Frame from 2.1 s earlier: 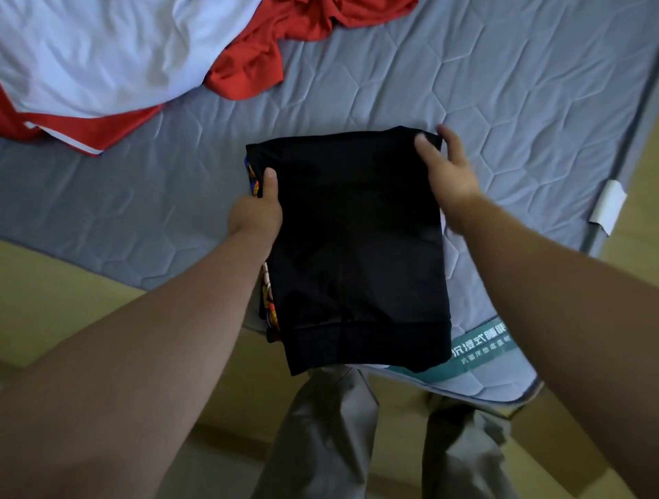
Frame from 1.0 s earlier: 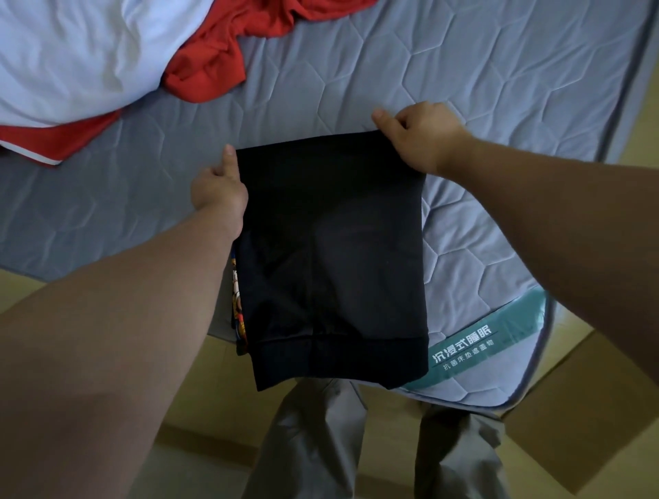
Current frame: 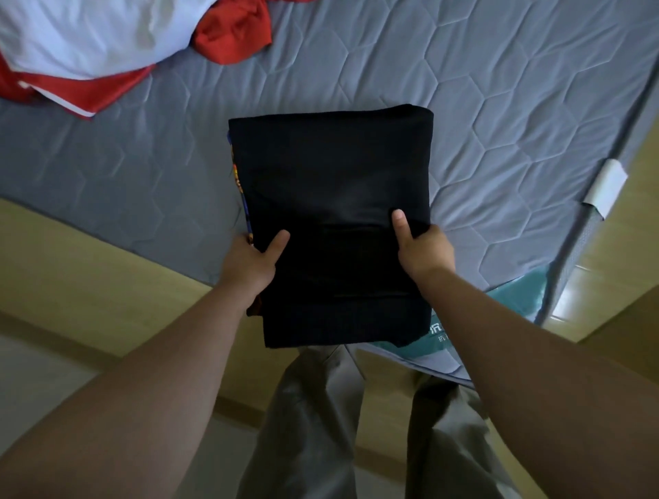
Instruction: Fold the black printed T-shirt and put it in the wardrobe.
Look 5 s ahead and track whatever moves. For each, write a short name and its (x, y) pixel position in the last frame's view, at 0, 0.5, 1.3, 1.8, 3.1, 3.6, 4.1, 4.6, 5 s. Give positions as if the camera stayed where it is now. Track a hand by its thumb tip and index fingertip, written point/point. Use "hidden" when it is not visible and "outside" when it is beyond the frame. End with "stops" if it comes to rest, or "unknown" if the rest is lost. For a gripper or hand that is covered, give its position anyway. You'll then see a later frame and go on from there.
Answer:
black printed T-shirt: (338, 224) (338, 223) (339, 176) (344, 152) (336, 157) (337, 180) (326, 238) hidden hidden
left hand: (286, 228)/(266, 238) (238, 266)/(258, 217) (275, 268)/(266, 224) (302, 210)/(254, 160) (313, 175)/(309, 80) (304, 211)/(315, 122) (257, 294)/(241, 201) unknown
right hand: (397, 207)/(411, 232) (438, 247)/(413, 208) (404, 169)/(408, 181) (406, 133)/(411, 147) (389, 136)/(363, 75) (370, 188)/(381, 150) (405, 275)/(402, 153) unknown

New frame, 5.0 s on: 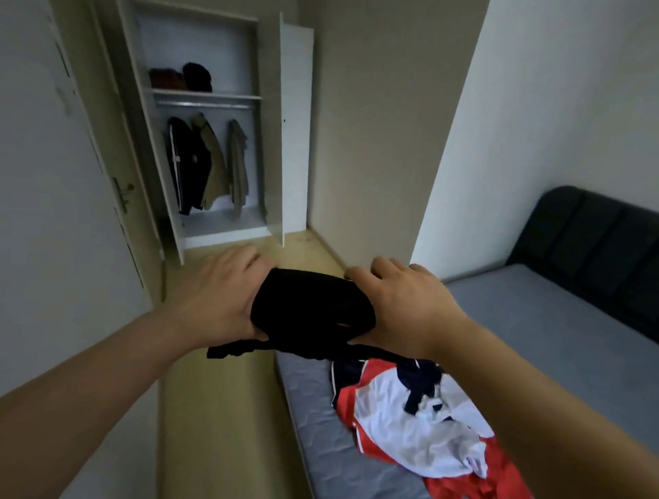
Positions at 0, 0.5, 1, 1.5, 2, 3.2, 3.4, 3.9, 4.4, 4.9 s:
black printed T-shirt: (312, 314) (270, 200) (254, 144) (220, 120) (225, 106) (223, 79) stops
left hand: (271, 343)/(267, 283) (231, 217)/(223, 182) (231, 159)/(227, 137) (202, 128)/(199, 115) (210, 106)/(210, 98) (212, 80)/(211, 73) (215, 79)/(215, 72) (231, 88)/(229, 87) (227, 83)/(227, 82) (220, 87)/(223, 74)
right hand: (344, 341)/(355, 285) (288, 213)/(309, 186) (270, 150)/(281, 134) (232, 121)/(237, 111) (234, 109)/(239, 99) (232, 82)/(232, 74) (235, 80)/(234, 72) (234, 85)/(232, 85) (222, 80)/(228, 82) (222, 76)/(227, 81)

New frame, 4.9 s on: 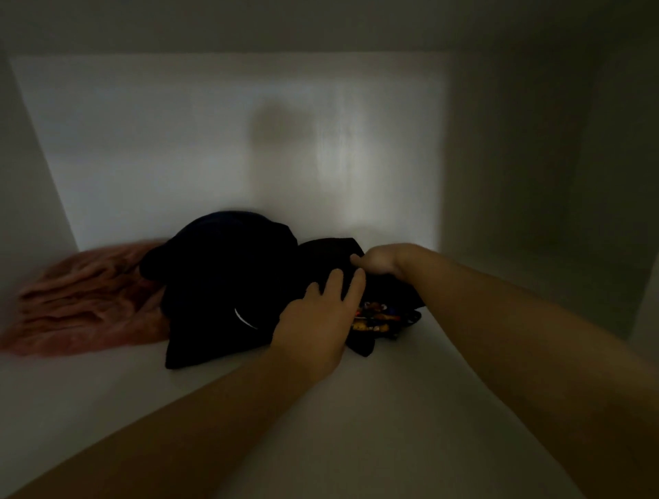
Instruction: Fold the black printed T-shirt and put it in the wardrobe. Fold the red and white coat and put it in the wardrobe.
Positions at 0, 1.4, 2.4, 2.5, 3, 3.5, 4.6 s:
left hand: (339, 328)/(358, 265) (353, 326)/(332, 332) unknown
right hand: (350, 254)/(364, 260) (408, 267)/(407, 294) unknown

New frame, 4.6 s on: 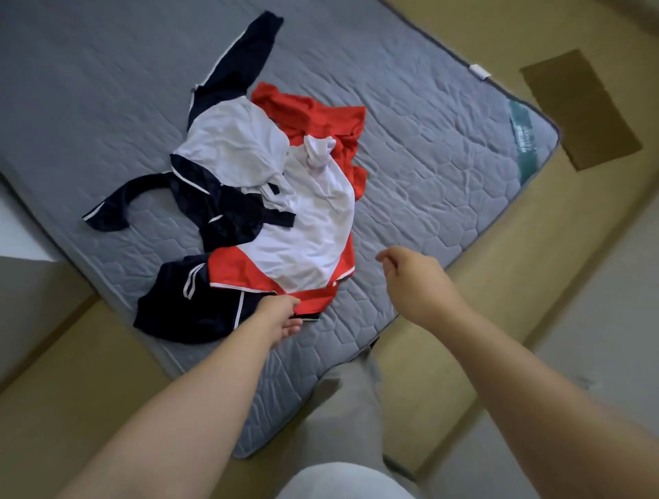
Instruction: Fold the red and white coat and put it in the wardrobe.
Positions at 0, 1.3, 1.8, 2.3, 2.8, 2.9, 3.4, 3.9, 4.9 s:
red and white zip-up coat: (304, 231) (306, 217) (379, 173) (503, 193) (512, 9) outside outside outside outside
left hand: (299, 303)/(297, 304) (304, 262)/(301, 262) outside/(383, 20) unknown
right hand: (391, 257)/(380, 259) (371, 259)/(367, 255) (384, 249)/(401, 191) (625, 78)/(616, 84) outside outside outside outside outside

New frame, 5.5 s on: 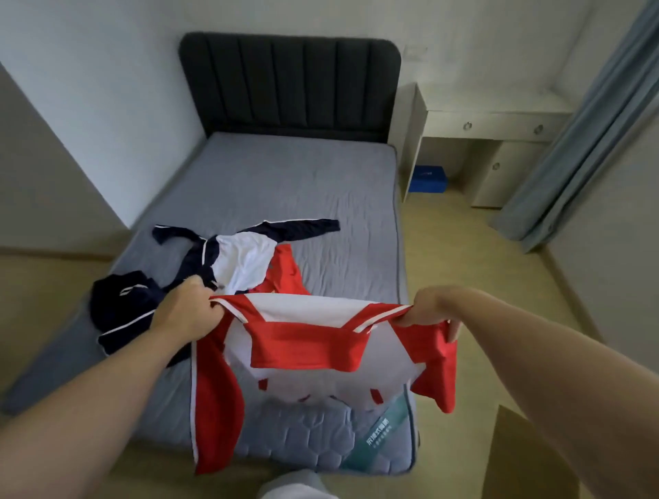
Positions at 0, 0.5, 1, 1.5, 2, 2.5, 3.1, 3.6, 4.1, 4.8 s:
red and white zip-up coat: (314, 365) (309, 374) (311, 360) (312, 370) (314, 365) (317, 368) (335, 361) (342, 353) (317, 372) (311, 379)
left hand: (216, 305)/(207, 313) (252, 318)/(241, 323) (280, 307)/(266, 305) (293, 316)/(298, 332) (307, 319)/(308, 326) (346, 361)/(354, 360) (378, 366)/(372, 356) (382, 331)/(385, 336) (322, 372)/(329, 376) (331, 464)/(330, 442)
right hand: (390, 324)/(421, 320) (363, 326)/(387, 334) (352, 314)/(369, 311) (329, 324)/(332, 331) (347, 324)/(344, 325) (396, 364)/(383, 372) (429, 331)/(425, 332) (406, 331)/(402, 325) (362, 402)/(345, 388) (322, 411)/(319, 412)

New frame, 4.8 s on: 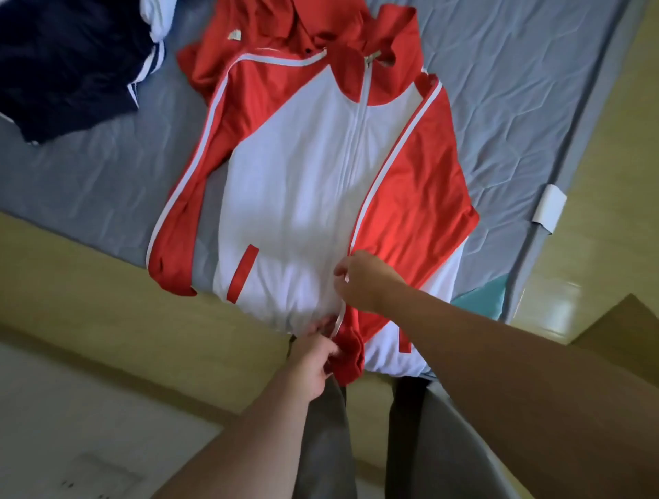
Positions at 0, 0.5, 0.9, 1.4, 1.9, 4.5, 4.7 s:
left hand: (337, 358)/(343, 320) (344, 326)/(344, 326) (331, 329)/(334, 322) (338, 342)/(330, 336) (296, 333)/(300, 310) (249, 194)/(242, 169) (245, 194)/(248, 178)
right hand: (339, 278)/(336, 273) (330, 278)/(331, 241) (374, 298)/(386, 283) (368, 305)/(383, 279) (353, 303)/(346, 294) (351, 288)/(327, 293) (372, 308)/(355, 309)

